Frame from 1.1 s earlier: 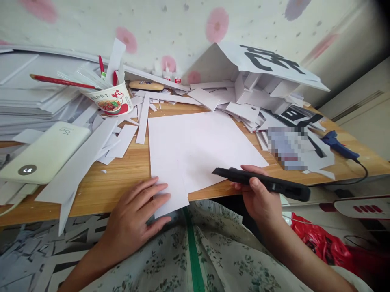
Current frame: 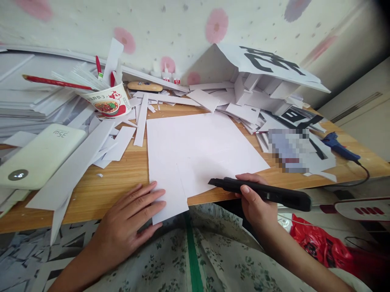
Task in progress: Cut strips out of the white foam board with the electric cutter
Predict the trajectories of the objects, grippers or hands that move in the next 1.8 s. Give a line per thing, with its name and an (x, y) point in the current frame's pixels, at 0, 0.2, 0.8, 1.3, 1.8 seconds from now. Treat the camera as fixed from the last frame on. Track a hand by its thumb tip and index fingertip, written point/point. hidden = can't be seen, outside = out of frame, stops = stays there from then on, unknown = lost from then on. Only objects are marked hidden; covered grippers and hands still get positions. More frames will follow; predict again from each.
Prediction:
black handheld cutter: (261, 191) (262, 197) (247, 240) (240, 255) (232, 262)
left hand: (158, 220)/(165, 206) (158, 219)/(165, 207) (166, 223)/(171, 211) stops
right hand: (241, 186)/(239, 178) (238, 192)/(237, 184) (214, 220)/(213, 212) (209, 224)/(208, 217) (206, 226)/(206, 223)

